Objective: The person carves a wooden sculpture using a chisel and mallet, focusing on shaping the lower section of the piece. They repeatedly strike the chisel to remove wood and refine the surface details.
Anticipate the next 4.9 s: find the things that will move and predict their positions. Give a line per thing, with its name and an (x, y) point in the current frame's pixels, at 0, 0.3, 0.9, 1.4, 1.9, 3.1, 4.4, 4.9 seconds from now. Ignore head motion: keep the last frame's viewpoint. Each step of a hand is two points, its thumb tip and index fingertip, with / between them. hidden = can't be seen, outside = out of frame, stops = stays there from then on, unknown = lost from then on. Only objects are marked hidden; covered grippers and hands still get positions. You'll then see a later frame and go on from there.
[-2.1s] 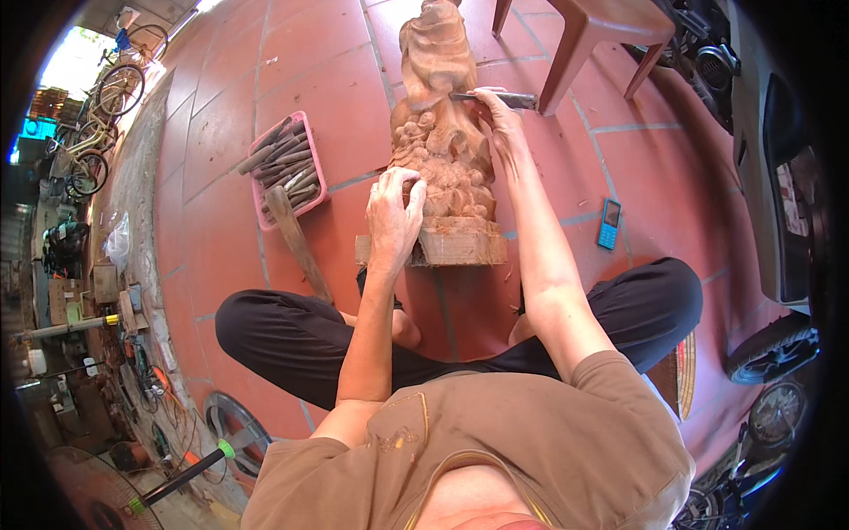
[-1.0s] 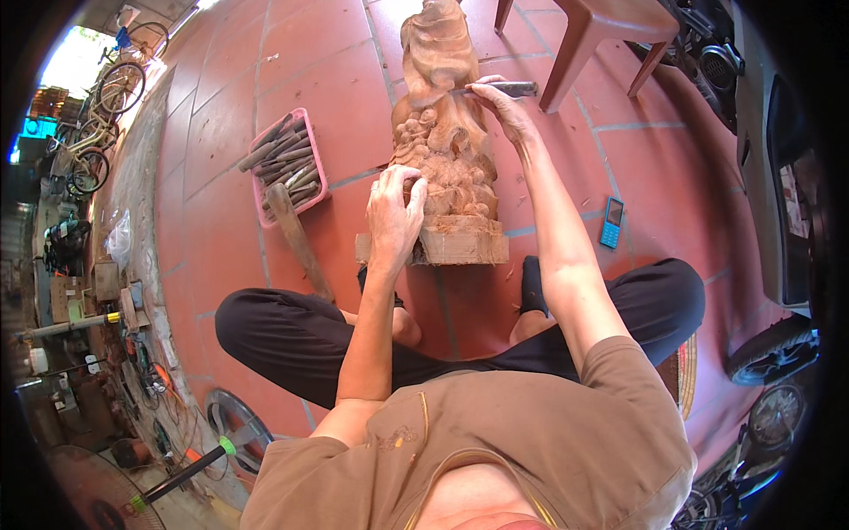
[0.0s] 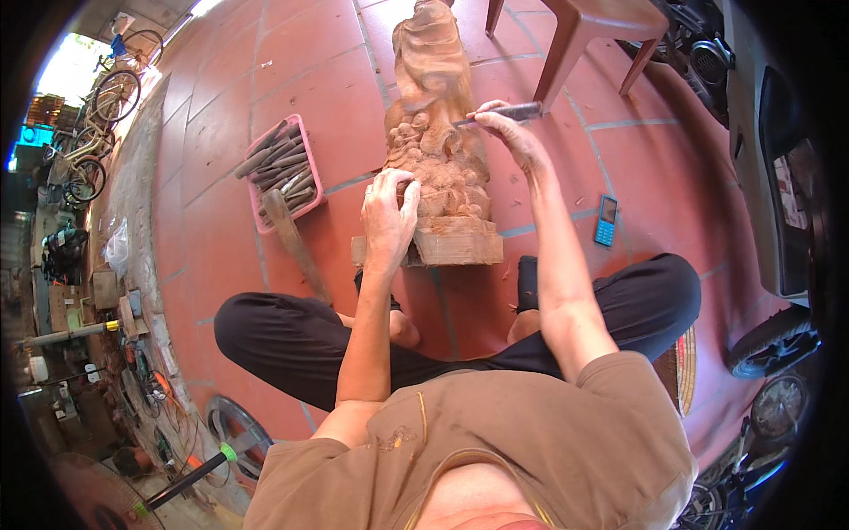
chisel with dark wooden handle: (501, 114) (492, 101) (505, 129) (491, 109) (505, 117) (494, 94) (451, 93) (415, 129)
left hand: (417, 185)/(411, 178) (417, 185)/(411, 179) (415, 185)/(409, 179) (414, 185)/(408, 178) (414, 185)/(409, 179) (416, 183)/(410, 177) (425, 182)/(417, 176) (424, 166)/(392, 143)
right hand: (480, 116)/(479, 113) (471, 97)/(474, 95) (481, 123)/(484, 121) (466, 106)/(468, 103) (478, 113)/(481, 111) (465, 98)/(467, 96) (436, 103)/(439, 96) (421, 130)/(421, 116)

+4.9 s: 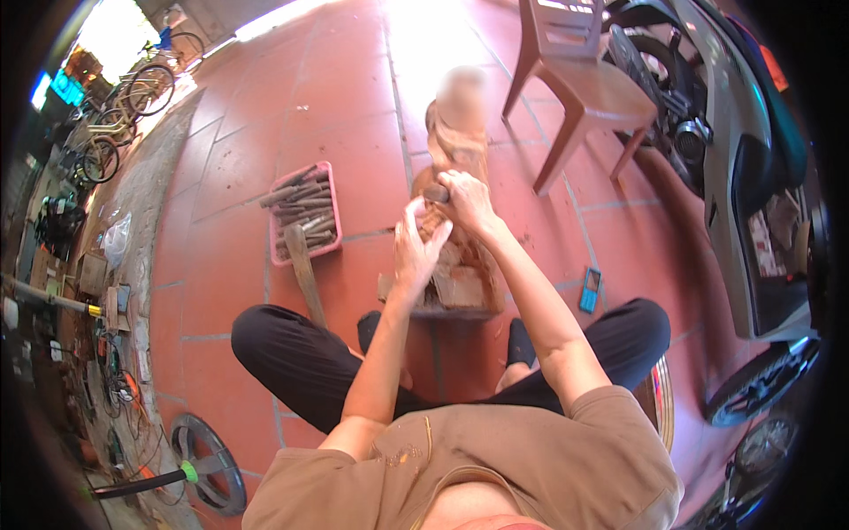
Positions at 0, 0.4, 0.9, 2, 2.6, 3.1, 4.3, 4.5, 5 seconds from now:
chisel with dark wooden handle: (436, 193) (430, 195) (427, 164) (420, 170) (419, 162) (419, 165) (427, 177) (421, 158) (415, 169)
left hand: (444, 224)/(420, 201) (453, 197)/(446, 191) (448, 161)/(444, 160) (437, 164)/(437, 164) (436, 158)/(435, 159) (436, 161)/(437, 164) (446, 177)/(447, 179) (443, 161)/(446, 164) (432, 166)/(435, 169)
right hand: (441, 196)/(443, 183) (470, 199)/(475, 182) (474, 199)/(474, 191) stops

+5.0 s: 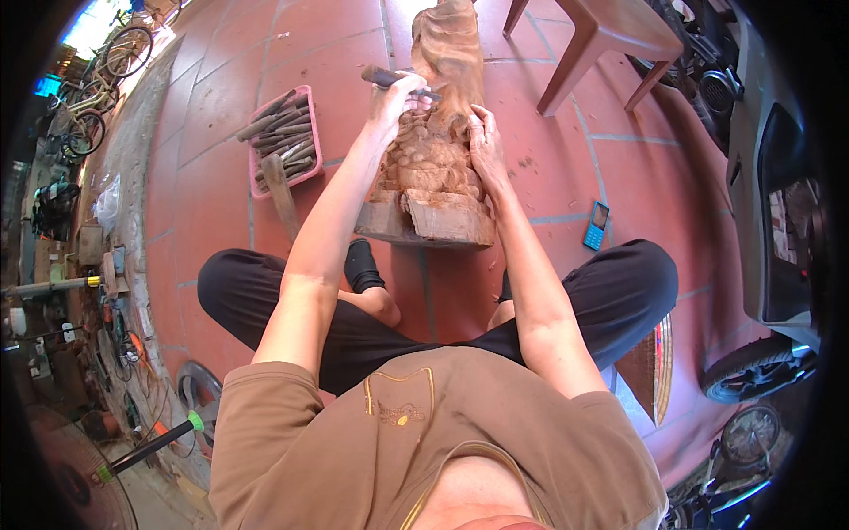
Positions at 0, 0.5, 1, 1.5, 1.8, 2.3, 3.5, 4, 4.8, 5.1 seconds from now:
chisel with dark wooden handle: (398, 83) (395, 112) (393, 108) (400, 103) (395, 104) (396, 105) (396, 105) (394, 105) (392, 106) (403, 101)
left hand: (418, 80)/(423, 83) (414, 106)/(417, 111) (413, 102)/(416, 103) (419, 99)/(424, 102) (415, 99)/(419, 102) (418, 100)/(420, 103) (418, 100)/(420, 102) (417, 100)/(419, 102) (416, 101)/(416, 104) (424, 94)/(424, 96)
right hand: (475, 117)/(475, 108) (464, 123)/(472, 107) (467, 116)/(476, 111) (534, 124)/(543, 129) (464, 119)/(472, 102) (484, 105)/(484, 107) (468, 115)/(478, 114) (464, 116)/(478, 115) (503, 124)/(513, 129) (491, 106)/(493, 99)

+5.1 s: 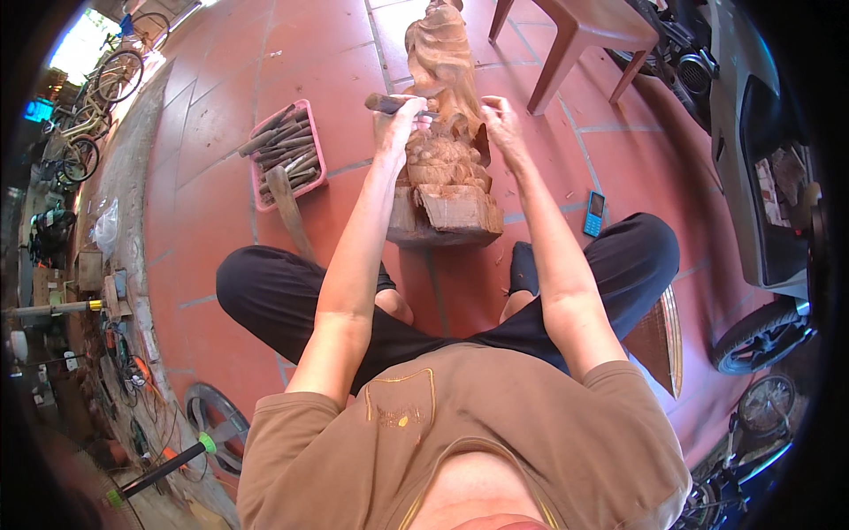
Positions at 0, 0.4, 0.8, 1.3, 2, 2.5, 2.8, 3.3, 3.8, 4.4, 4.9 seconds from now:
chisel with dark wooden handle: (401, 106) (407, 88) (405, 93) (405, 93) (404, 81) (405, 81) (404, 95) (407, 82) (402, 74) (414, 80) (414, 89)
left hand: (421, 98)/(421, 100) (425, 79)/(424, 84) (421, 87)/(423, 93) (423, 91)/(426, 95) (424, 76)/(426, 78) (426, 75)/(428, 78) (421, 91)/(425, 96) (426, 78)/(426, 81) (420, 71)/(422, 77) (433, 78)/(433, 82) (434, 88)/(435, 94)
right hand: (482, 106)/(483, 100) (460, 112)/(462, 105) (463, 112)/(464, 106) (464, 113)/(465, 107) (457, 112)/(459, 106) (458, 113)/(460, 106) stops

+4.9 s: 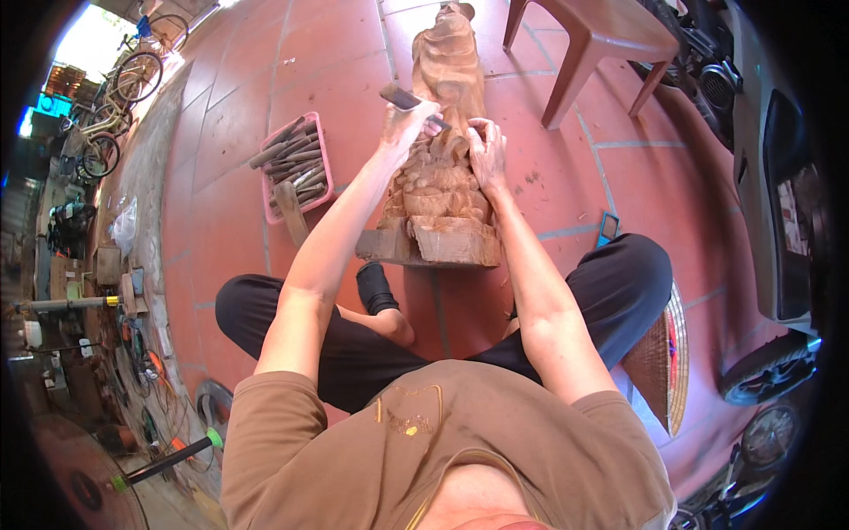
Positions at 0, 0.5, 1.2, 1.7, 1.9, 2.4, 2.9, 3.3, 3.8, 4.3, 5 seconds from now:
left hand: (435, 105)/(436, 111) (440, 106)/(440, 112) (433, 95)/(433, 98) (426, 94)/(428, 95) (432, 110)/(435, 113) (424, 112)/(428, 116) (422, 110)/(426, 115) (429, 103)/(430, 105) (428, 95)/(427, 98) (416, 99)/(419, 102) (419, 103)/(423, 106)

